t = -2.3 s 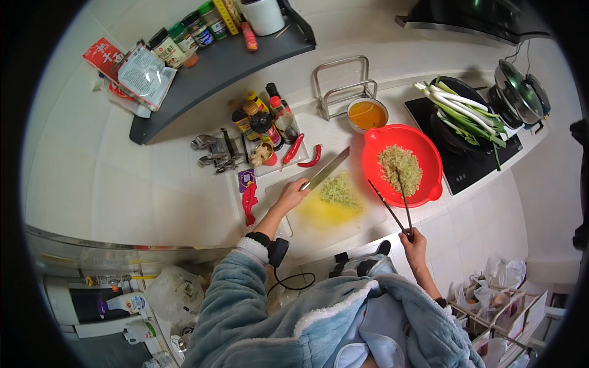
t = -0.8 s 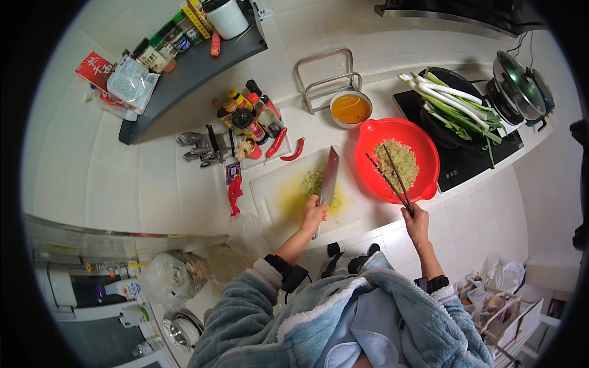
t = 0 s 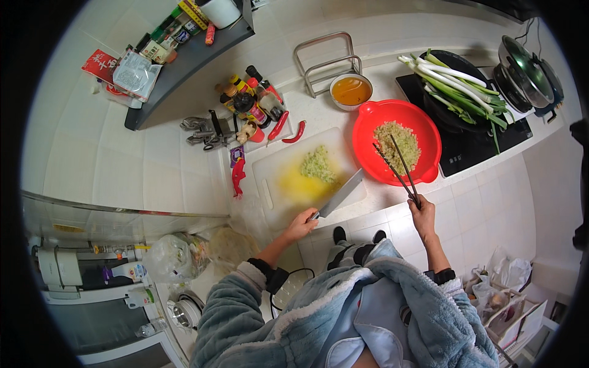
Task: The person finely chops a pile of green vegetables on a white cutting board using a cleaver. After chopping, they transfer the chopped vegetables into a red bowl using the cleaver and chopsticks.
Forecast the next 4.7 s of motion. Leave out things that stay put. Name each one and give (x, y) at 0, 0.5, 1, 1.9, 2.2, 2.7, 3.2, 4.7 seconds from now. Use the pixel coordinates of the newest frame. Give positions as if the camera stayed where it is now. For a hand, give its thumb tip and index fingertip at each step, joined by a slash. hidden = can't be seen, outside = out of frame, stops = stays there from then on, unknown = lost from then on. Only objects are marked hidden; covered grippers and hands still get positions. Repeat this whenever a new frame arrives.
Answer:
steel cleaver: (340, 195) (327, 182) (338, 178) (356, 148) (385, 146) (381, 150) (367, 152) (300, 172)
pair of dark chopsticks: (400, 171) (392, 169) (388, 168) (419, 150) (424, 150) (411, 151) (409, 153) (417, 162)
left hand: (316, 222)/(318, 215) (305, 206)/(307, 201) (323, 205)/(323, 203) (336, 179)/(334, 171) (361, 167)/(364, 161) (355, 168)/(361, 162) (344, 172)/(349, 167) (295, 200)/(298, 199)
right hand: (409, 201)/(411, 200) (399, 199)/(401, 198) (397, 199)/(400, 197) (427, 182)/(425, 189) (435, 181)/(434, 181) (424, 178)/(421, 176) (425, 180)/(424, 179) (429, 187)/(427, 191)

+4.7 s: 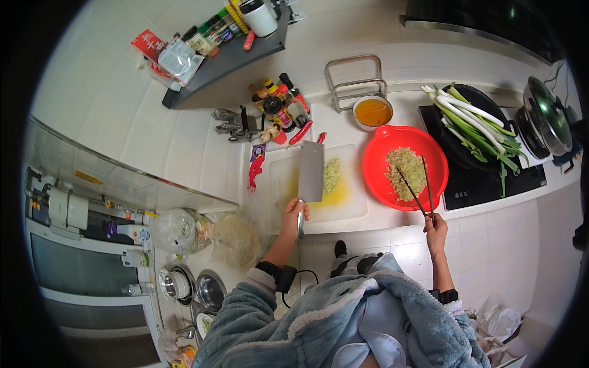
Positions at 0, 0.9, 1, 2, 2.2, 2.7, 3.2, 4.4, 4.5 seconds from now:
steel cleaver: (310, 178) (312, 194) (314, 194) (327, 188) (327, 189) (341, 180) (385, 171) (347, 173) (326, 174)
pair of dark chopsticks: (421, 190) (355, 177) (356, 177) (342, 186) (341, 187) (360, 184) (415, 177) (410, 176) (404, 176)
pile of chopped green vegetables: (330, 175) (330, 175) (330, 175) (326, 176) (325, 176) (340, 167) (398, 168) hidden hidden
left hand: (300, 203)/(304, 202) (308, 215)/(311, 217) (310, 214)/(313, 216) (332, 207)/(333, 207) (332, 208)/(333, 206) (341, 203)/(342, 203) (383, 183)/(381, 184) (333, 189)/(334, 192) (313, 193)/(316, 195)
right hand: (428, 216)/(425, 219) (368, 202)/(370, 195) (367, 201)/(369, 194) (352, 205)/(352, 196) (351, 207)/(350, 196) (368, 204)/(369, 193) (421, 203)/(425, 195) (418, 203)/(420, 194) (413, 206)/(415, 197)

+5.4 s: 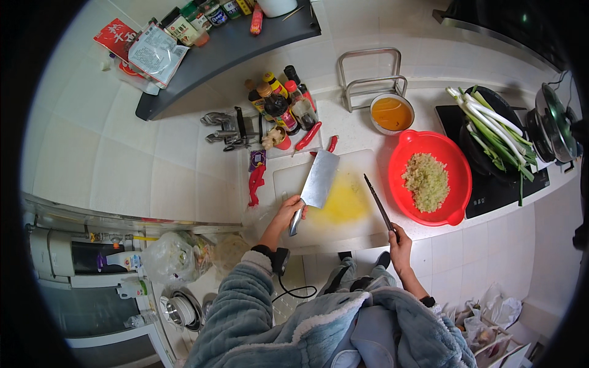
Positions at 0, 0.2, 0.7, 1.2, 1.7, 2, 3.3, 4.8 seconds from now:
steel cleaver: (318, 185) (327, 185) (332, 191) (336, 201) (338, 209) (340, 211) (362, 199) (387, 196)
pair of dark chopsticks: (380, 204) (378, 201) (379, 197) (369, 208) (370, 207) (377, 206) (385, 206) (445, 190)
left hand: (303, 202)/(305, 203) (308, 201)/(311, 202) (313, 209)/(316, 208) (322, 221)/(325, 221) (331, 232)/(333, 233) (336, 235)/(337, 236) (360, 224)/(362, 225) (374, 213)/(374, 217)
right hand: (391, 232)/(391, 226) (390, 228)/(391, 222) (390, 223)/(392, 216) (384, 234)/(385, 225) (387, 231)/(387, 222) (391, 232)/(392, 223) (399, 238)/(401, 229) (457, 204)/(456, 200)

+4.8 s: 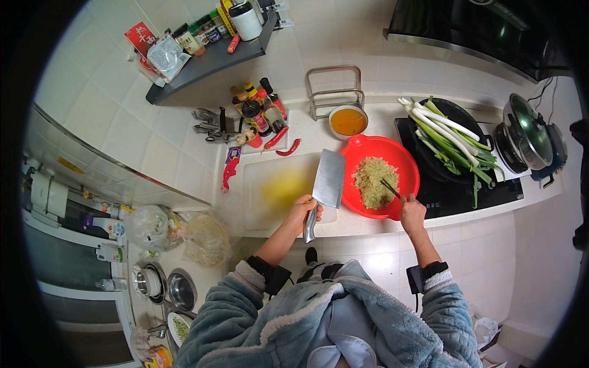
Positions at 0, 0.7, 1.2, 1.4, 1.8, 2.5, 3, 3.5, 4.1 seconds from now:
steel cleaver: (328, 185) (329, 180) (326, 177) (314, 181) (314, 183) (331, 177) (317, 178) hidden hidden
left hand: (315, 199)/(316, 203) (318, 196)/(317, 199) (326, 200)/(326, 197) (323, 203)/(323, 199) (271, 209)/(273, 207) (228, 273)/(232, 272) (220, 341)/(218, 340) (198, 345)/(198, 346) (203, 333)/(201, 347)
right hand: (405, 204)/(404, 200) (411, 199)/(410, 197) (404, 200)/(408, 195) (334, 230)/(340, 221) (327, 211)/(328, 213) (340, 203)/(357, 203) (317, 207)/(324, 197) (192, 303)/(185, 297) (190, 326)/(183, 323)

